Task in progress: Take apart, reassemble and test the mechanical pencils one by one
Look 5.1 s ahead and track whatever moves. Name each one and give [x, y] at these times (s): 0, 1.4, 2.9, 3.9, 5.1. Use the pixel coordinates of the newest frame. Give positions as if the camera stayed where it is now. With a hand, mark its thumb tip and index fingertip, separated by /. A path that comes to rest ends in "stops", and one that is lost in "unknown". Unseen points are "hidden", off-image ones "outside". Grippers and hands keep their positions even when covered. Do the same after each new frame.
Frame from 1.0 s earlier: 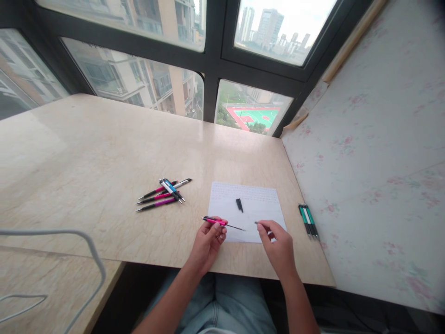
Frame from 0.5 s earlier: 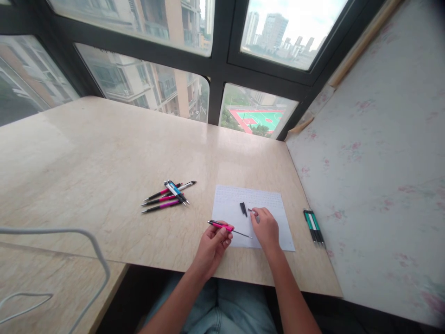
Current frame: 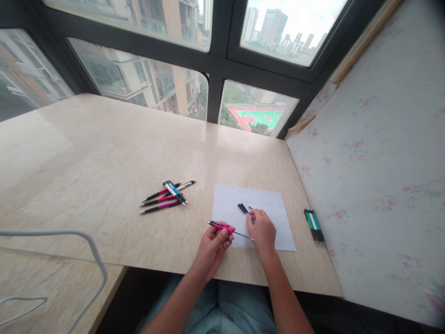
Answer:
black inner barrel tube: [244, 209] [242, 234] [246, 235] stops
black grip sleeve: [241, 208] hidden [256, 214] stops
right hand: [251, 215]/[250, 216] [245, 237]/[242, 228] [254, 239]/[249, 237] [251, 235]/[250, 248] [249, 235]/[249, 247]

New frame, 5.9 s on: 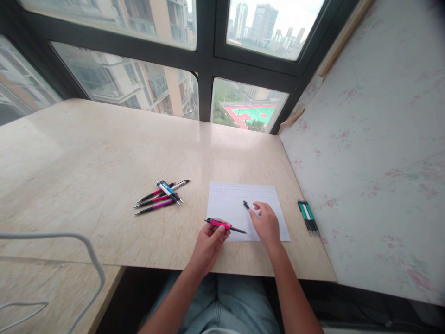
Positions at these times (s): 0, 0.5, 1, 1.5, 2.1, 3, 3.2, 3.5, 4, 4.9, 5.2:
black grip sleeve: [248, 208] [246, 212] [258, 228] [257, 232] [240, 230] [237, 224] [237, 225] [238, 227] [241, 230] [240, 231] [239, 237]
small metal cone tip: [245, 202] [245, 202] [245, 202] [245, 202] [245, 202] [252, 227] [249, 227] [247, 228] hidden hidden hidden
right hand: [252, 209]/[253, 207] [251, 216]/[249, 215] [265, 234]/[264, 230] [266, 238]/[265, 236] [244, 233]/[241, 223] [253, 231]/[252, 231] [251, 230]/[248, 230] [248, 230]/[246, 230] [249, 225]/[246, 223] [249, 228]/[248, 244] [244, 237]/[241, 243]

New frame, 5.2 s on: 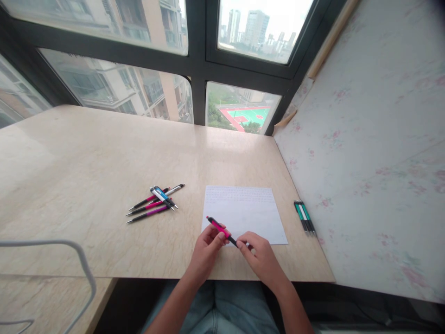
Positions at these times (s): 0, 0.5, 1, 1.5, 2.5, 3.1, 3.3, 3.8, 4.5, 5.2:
pink mechanical pencil: [224, 232] [232, 243] [231, 240] [257, 223] [261, 221] [258, 219] [259, 217] [239, 203] [232, 206] [231, 206]
black grip sleeve: [234, 242] [232, 259] [231, 257] [247, 233] [251, 231] [249, 228] [252, 232] [228, 199] [222, 204] [221, 204]
small metal cone tip: hidden [232, 271] [232, 268] [241, 240] [244, 237] [243, 234] [248, 237] [221, 196] [215, 202] [215, 203]
left hand: [224, 233]/[224, 228] [233, 242]/[239, 240] [231, 240]/[233, 241] [220, 231]/[228, 235] [220, 232]/[224, 233] [202, 224]/[209, 220] [204, 226]/[210, 219] [207, 231]/[213, 223] stops
right hand: [240, 242]/[237, 248] [232, 233]/[230, 216] [232, 246]/[227, 227] [258, 224]/[274, 205] [263, 223]/[277, 207] [259, 219]/[273, 207] [251, 214]/[253, 219] [235, 196]/[227, 194] [222, 197]/[223, 208] [223, 197]/[225, 210]

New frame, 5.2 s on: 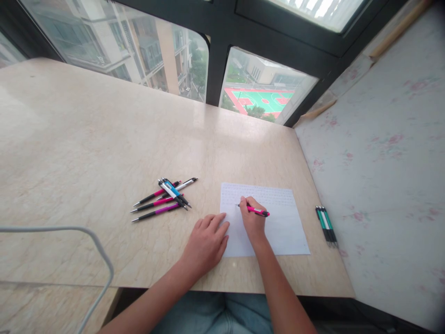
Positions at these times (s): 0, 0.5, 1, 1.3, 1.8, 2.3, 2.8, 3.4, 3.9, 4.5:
pink mechanical pencil: [253, 210] [253, 210] [258, 208] [272, 207] [281, 233] [287, 233] [273, 232] [312, 233] [326, 226] [329, 229]
black grip sleeve: [242, 206] [242, 205] [246, 206] [258, 208] [277, 250] hidden hidden hidden hidden hidden
small metal cone tip: [237, 205] [238, 205] [241, 205] [250, 210] [275, 261] hidden hidden hidden hidden hidden
right hand: [244, 198]/[245, 213] [246, 199]/[246, 213] [249, 198]/[248, 211] [260, 196]/[255, 196] [275, 219]/[278, 204] [278, 229]/[279, 220] [271, 234]/[270, 232] [312, 235]/[309, 234] [323, 227]/[322, 229] [314, 228]/[311, 226]

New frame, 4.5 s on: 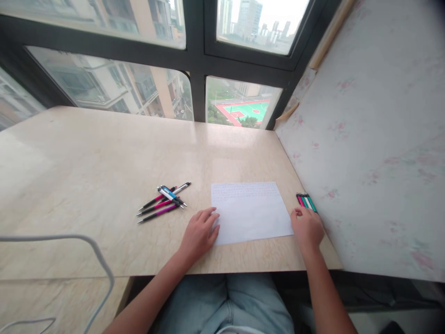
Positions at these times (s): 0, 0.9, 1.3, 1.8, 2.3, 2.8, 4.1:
white mechanical pencil: [167, 195] [167, 195] [167, 197] [168, 203] [217, 232] [236, 220] [219, 221]
small metal cone tip: hidden hidden hidden [187, 205] [238, 227] hidden hidden
black grip sleeve: [176, 202] [176, 202] [177, 203] [180, 204] [214, 214] [248, 223] [233, 222]
left hand: [216, 226]/[220, 219] [175, 213]/[177, 205] [180, 209]/[184, 205] [178, 212]/[187, 206] [233, 232]/[236, 232] [239, 233]/[241, 235] [226, 222]/[228, 220]
right hand: [296, 212]/[294, 211] [265, 221]/[262, 224] [265, 220]/[263, 223] [266, 220]/[264, 222] [237, 229]/[233, 230] [253, 219]/[252, 233] [241, 217]/[242, 233]

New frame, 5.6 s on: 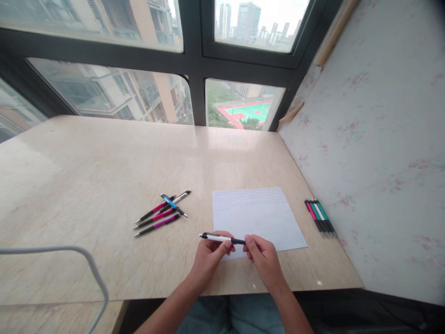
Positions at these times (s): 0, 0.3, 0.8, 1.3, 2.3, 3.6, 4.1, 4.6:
white mechanical pencil: [223, 238] [223, 240] [221, 236] [219, 232] stops
small metal cone tip: hidden hidden hidden [245, 234] hidden [234, 215] stops
black grip sleeve: [238, 241] [239, 241] [236, 238] [235, 233] [230, 231] [232, 234] [258, 230] [239, 216]
left hand: [231, 241]/[232, 240] [229, 241]/[233, 243] [225, 236]/[228, 236] [224, 233]/[227, 232] stops
right hand: [247, 236]/[246, 255] [248, 234]/[251, 255] [248, 235]/[244, 248] [247, 230]/[245, 238] [239, 216]/[234, 217] [239, 232]/[239, 235] [262, 232]/[257, 232] [243, 214]/[243, 216]

